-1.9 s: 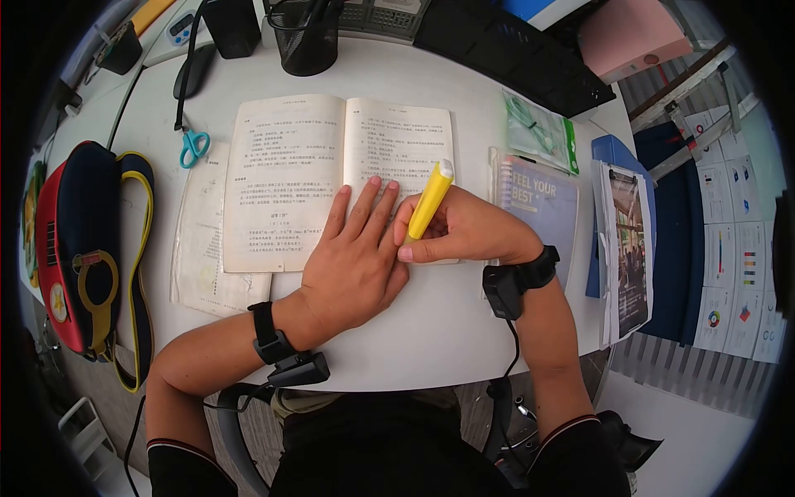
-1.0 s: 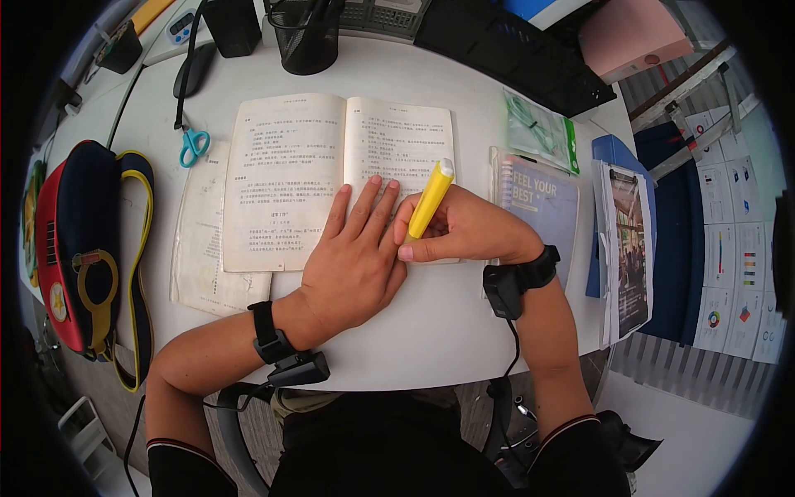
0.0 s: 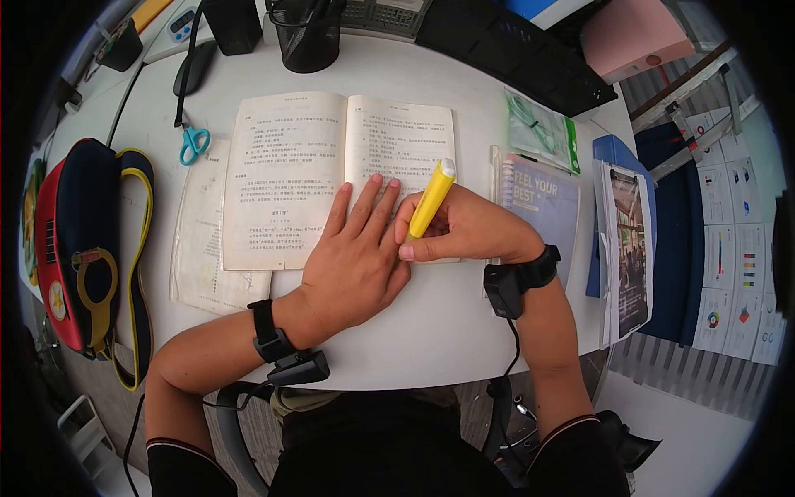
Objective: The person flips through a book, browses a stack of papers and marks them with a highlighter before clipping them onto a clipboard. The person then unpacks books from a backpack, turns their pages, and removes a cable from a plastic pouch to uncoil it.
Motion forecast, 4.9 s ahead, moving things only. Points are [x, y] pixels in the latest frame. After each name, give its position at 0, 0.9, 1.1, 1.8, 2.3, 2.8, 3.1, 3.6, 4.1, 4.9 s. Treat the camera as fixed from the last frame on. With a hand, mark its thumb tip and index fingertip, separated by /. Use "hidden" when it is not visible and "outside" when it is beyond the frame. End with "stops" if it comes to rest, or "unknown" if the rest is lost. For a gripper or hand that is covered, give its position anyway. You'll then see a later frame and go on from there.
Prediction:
yellow highlighter: [429, 204] [427, 202] [421, 202] [420, 206] [427, 214] [421, 218] [427, 196] [457, 172] [471, 159] [466, 157]
right hand: [404, 256]/[408, 245] [402, 239]/[404, 232] [401, 231]/[407, 231] [401, 233]/[397, 221] [414, 186]/[433, 237] [401, 197]/[412, 230] [414, 183]/[396, 169] [443, 159]/[451, 131] [464, 168]/[459, 133] [456, 166]/[460, 131]

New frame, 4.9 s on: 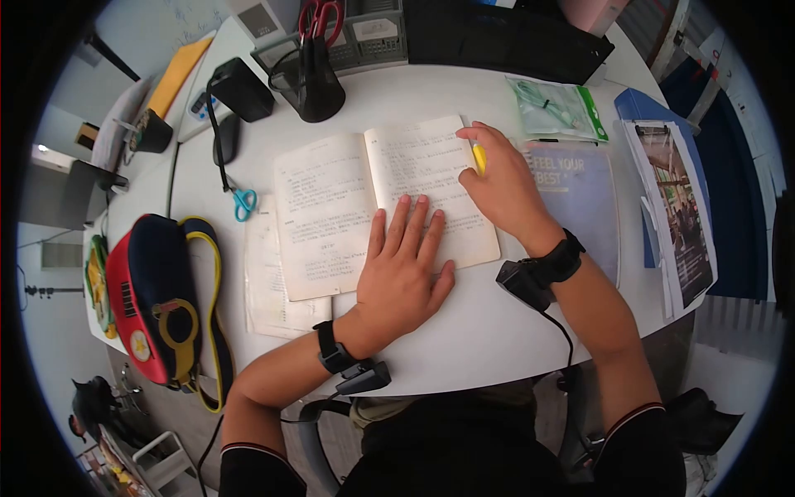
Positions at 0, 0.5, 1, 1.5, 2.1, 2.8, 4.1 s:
yellow highlighter: [479, 158] [478, 160] [482, 159] [480, 162] [499, 187] stops
left hand: [445, 265]/[438, 214] [449, 264]/[440, 216] [380, 200]/[393, 182] [336, 199]/[318, 227] [367, 226]/[360, 267] [413, 279]/[383, 304] [416, 346]/[418, 348]
right hand: [472, 169]/[467, 135] [471, 173]/[466, 141] [469, 169]/[465, 142] [466, 170]/[464, 145] [366, 325]/[371, 261] [397, 324]/[398, 266] [431, 351]/[390, 277]

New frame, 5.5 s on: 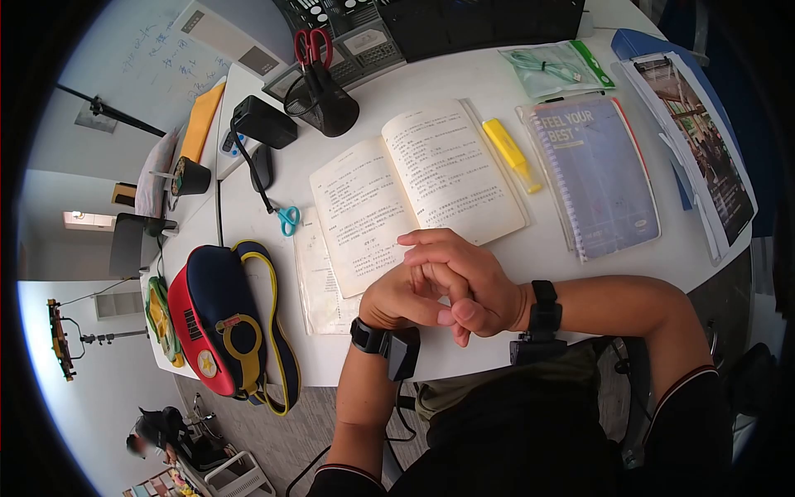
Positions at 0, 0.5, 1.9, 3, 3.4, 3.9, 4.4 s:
left hand: [448, 323]/[452, 321] [438, 324]/[451, 319] [434, 304]/[454, 322] [433, 302]/[453, 322] [437, 305]/[457, 316] [438, 304]/[456, 316] [439, 295]/[451, 318]
right hand: [460, 313]/[414, 257] [454, 310]/[414, 258] [449, 309]/[414, 259] [451, 302]/[414, 259] [448, 301]/[416, 257] stops

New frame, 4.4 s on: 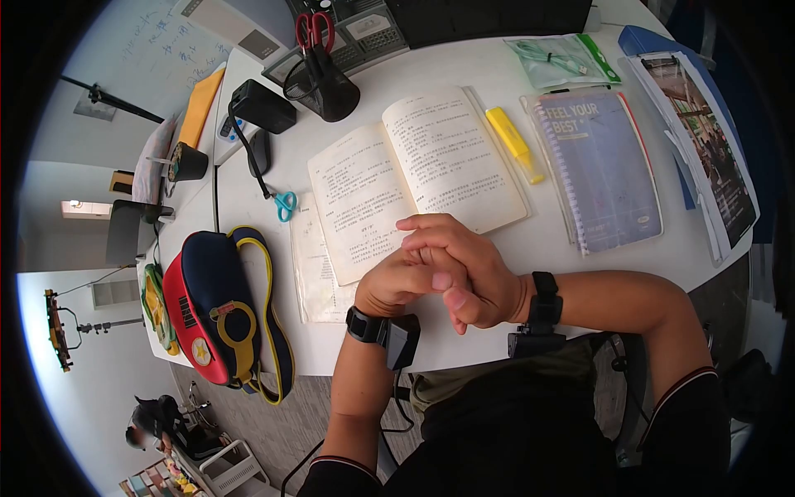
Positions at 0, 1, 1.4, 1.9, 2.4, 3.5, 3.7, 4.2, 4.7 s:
left hand: [437, 284]/[449, 308] [437, 291]/[454, 307] [443, 302]/[456, 309] [444, 306]/[450, 309] [448, 307]/[453, 310] [431, 298]/[454, 304] [432, 296]/[454, 304] [433, 286]/[451, 306] [433, 283]/[453, 308]

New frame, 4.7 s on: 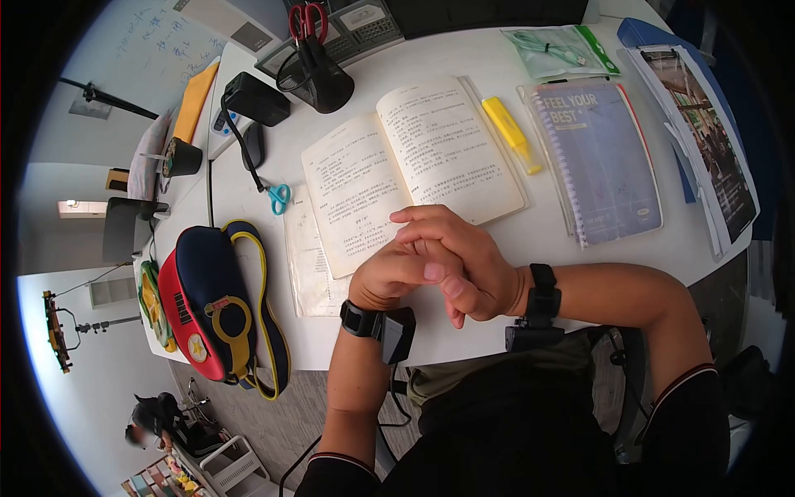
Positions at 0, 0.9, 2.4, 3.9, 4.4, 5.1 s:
left hand: [428, 275]/[449, 301] [446, 302]/[452, 301] [430, 300]/[448, 302] [431, 278]/[448, 302] [441, 286]/[445, 304] [443, 299]/[443, 300]
right hand: [443, 288]/[406, 236] [449, 293]/[407, 232] [458, 296]/[406, 232] unknown

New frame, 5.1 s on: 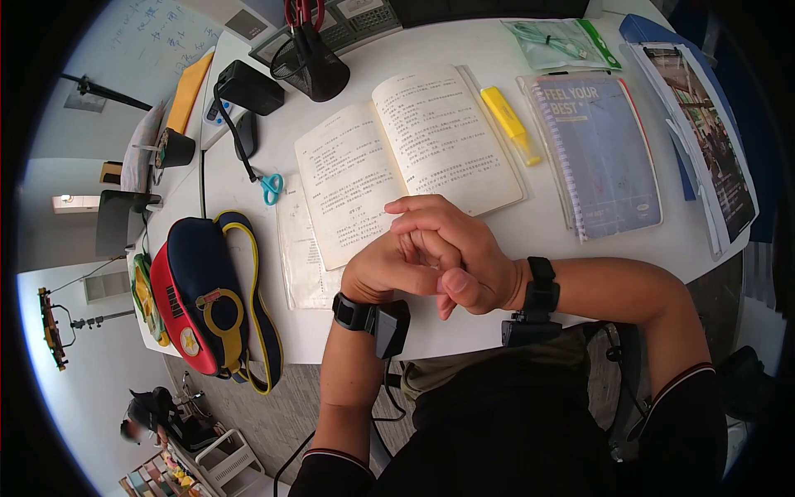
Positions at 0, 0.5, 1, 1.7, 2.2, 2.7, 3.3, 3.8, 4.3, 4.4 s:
right hand: [451, 284]/[402, 222] [448, 308]/[400, 223] [448, 333]/[401, 225] [444, 336]/[400, 226] [438, 338]/[399, 226] unknown

